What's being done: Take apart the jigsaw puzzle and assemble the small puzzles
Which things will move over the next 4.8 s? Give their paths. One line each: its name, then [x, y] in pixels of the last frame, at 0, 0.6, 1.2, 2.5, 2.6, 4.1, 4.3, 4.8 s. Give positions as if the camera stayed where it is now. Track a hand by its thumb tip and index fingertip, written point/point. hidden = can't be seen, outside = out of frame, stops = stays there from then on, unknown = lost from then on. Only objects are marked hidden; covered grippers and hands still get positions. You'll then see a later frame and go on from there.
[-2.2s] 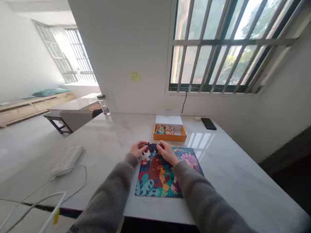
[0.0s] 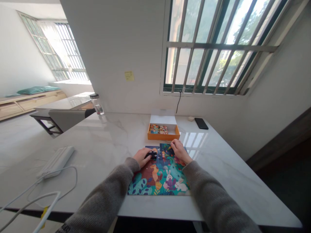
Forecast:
colorful jigsaw puzzle section with rabbits: [169, 175] [172, 177] [172, 177] [172, 177] [172, 177] [175, 175] [177, 174] [174, 175]
stack of puzzle pieces: [153, 154] [162, 150] [161, 156] [160, 148] [160, 148] [159, 154] stops
left hand: [150, 156]/[153, 152] [158, 153]/[160, 152] [160, 158]/[160, 157] [160, 151]/[156, 153] [159, 151]/[156, 153] [155, 155]/[156, 153] stops
right hand: [172, 143]/[172, 146] [168, 148]/[167, 146] [168, 145]/[170, 149] [164, 150]/[165, 149] [165, 149]/[165, 150] [171, 143]/[170, 144] [173, 140]/[172, 141] [169, 144]/[167, 139]

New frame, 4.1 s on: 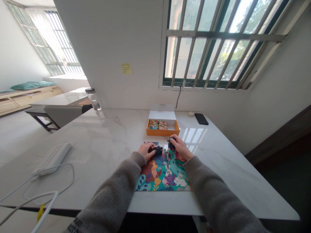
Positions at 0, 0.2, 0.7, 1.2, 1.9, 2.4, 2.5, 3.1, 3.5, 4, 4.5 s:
colorful jigsaw puzzle section with rabbits: [174, 170] [176, 170] [174, 171] [174, 172] [174, 170] [178, 176] [179, 174] [175, 170] [173, 171] stops
right hand: [170, 139]/[170, 140] [172, 136]/[171, 137] [168, 140]/[166, 134] [163, 145]/[164, 145] [170, 146]/[166, 146] [169, 152]/[168, 151] [170, 147]/[169, 148] [173, 139]/[171, 135] [164, 147]/[162, 140] [168, 148]/[167, 145] [166, 145]/[166, 138]

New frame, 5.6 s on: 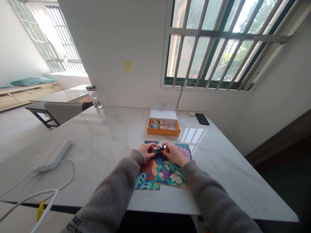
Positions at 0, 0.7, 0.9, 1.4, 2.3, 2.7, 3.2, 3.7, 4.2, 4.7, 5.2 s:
stack of puzzle pieces: [159, 150] [155, 147] [154, 146] [153, 144] [154, 145] [153, 141] [160, 149] [158, 146] [154, 142] [154, 143] [151, 140]
left hand: [156, 155]/[157, 149] [154, 150]/[153, 149] [154, 148]/[152, 148] [153, 146]/[152, 146] [154, 149]/[153, 147] [154, 144]/[154, 143] [162, 151]/[160, 150] [160, 149]/[156, 147] [155, 143]/[153, 142] [156, 144]/[152, 143] [154, 141]/[149, 143]
right hand: [163, 152]/[162, 148] [161, 155]/[161, 146] [160, 157]/[161, 149] [162, 147]/[161, 148] [166, 142]/[164, 138] [170, 140]/[170, 139] [170, 138]/[167, 136] [165, 145]/[163, 144] [162, 148]/[159, 146] [164, 147]/[163, 148] [161, 153]/[161, 151]

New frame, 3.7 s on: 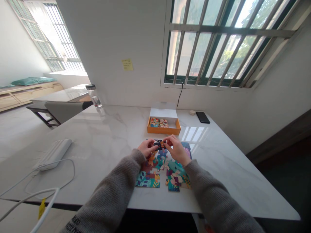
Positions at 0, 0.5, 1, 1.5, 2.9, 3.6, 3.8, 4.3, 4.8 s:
stack of puzzle pieces: [158, 144] [154, 140] [154, 141] [151, 139] [156, 147] [148, 147] [147, 147] [147, 143] [151, 144]
left hand: [160, 147]/[157, 146] [155, 142]/[153, 141] [156, 142]/[152, 141] [154, 140]/[149, 141] [159, 149]/[157, 147] [148, 151]/[148, 146] [149, 151]/[148, 148] [149, 145]/[145, 144] [152, 148]/[149, 146]
right hand: [165, 144]/[163, 143] [162, 147]/[160, 145] [164, 146]/[163, 147] [161, 152]/[161, 149] [163, 146]/[162, 144] [158, 144]/[156, 139] [156, 149]/[155, 139] [160, 137]/[161, 139] [160, 143]/[160, 146]

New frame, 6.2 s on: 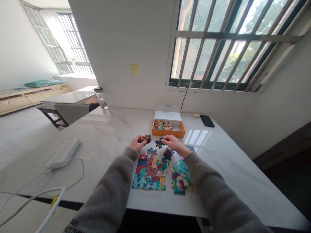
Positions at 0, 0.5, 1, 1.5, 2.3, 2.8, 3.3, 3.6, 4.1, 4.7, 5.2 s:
stack of puzzle pieces: [145, 139] [156, 143] [157, 141] [157, 142] [161, 143] [160, 143] [155, 143] [155, 144] stops
left hand: [147, 142]/[144, 141] [159, 148]/[154, 145] [158, 145]/[156, 141] [157, 145]/[156, 141] [150, 154]/[152, 147] [153, 147]/[152, 145] [155, 148]/[154, 139] [156, 148]/[154, 142] stops
right hand: [161, 141]/[163, 145] [161, 145]/[163, 150] [162, 144]/[158, 134] [161, 145]/[159, 135] [164, 145]/[162, 139] [164, 145]/[161, 138] [163, 150]/[158, 139] [160, 150]/[157, 137] [169, 154]/[169, 149] [167, 161]/[168, 155] [169, 147]/[167, 145]

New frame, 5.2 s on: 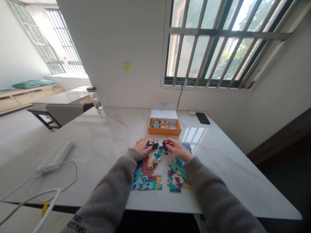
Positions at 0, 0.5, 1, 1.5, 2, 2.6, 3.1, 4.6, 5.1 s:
right hand: [165, 145]/[163, 143] [162, 145]/[161, 144] [161, 144]/[158, 140] [162, 157]/[160, 151] [160, 147]/[158, 142] [165, 153]/[163, 147] [164, 146]/[161, 140] [180, 144]/[177, 141] [178, 142]/[176, 143]

